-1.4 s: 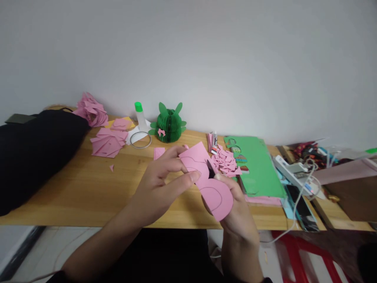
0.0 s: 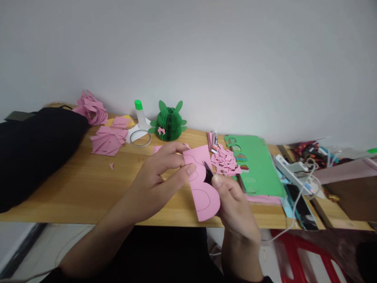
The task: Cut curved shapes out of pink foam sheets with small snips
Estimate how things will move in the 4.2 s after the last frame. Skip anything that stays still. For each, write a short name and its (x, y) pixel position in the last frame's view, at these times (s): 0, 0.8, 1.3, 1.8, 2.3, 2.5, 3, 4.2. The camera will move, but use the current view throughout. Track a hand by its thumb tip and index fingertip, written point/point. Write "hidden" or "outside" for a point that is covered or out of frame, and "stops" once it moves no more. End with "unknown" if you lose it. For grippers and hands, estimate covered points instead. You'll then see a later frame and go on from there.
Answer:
pink foam sheet with drawn curves: (199, 181) (197, 179) (194, 179) (192, 180) (191, 178) (191, 178) (192, 175) (192, 185)
left hand: (190, 166)/(189, 184) (192, 162)/(187, 181) (190, 161)/(187, 179) (189, 162)/(181, 181) (186, 160)/(177, 179) (187, 158)/(181, 178) (189, 159)/(185, 176) (193, 164)/(186, 184)
right hand: (211, 174)/(211, 200) (214, 176)/(214, 206) (212, 176)/(211, 205) (211, 178)/(213, 207) (210, 176)/(211, 206) (208, 175)/(209, 204) (214, 177)/(203, 202) (209, 176)/(207, 205)

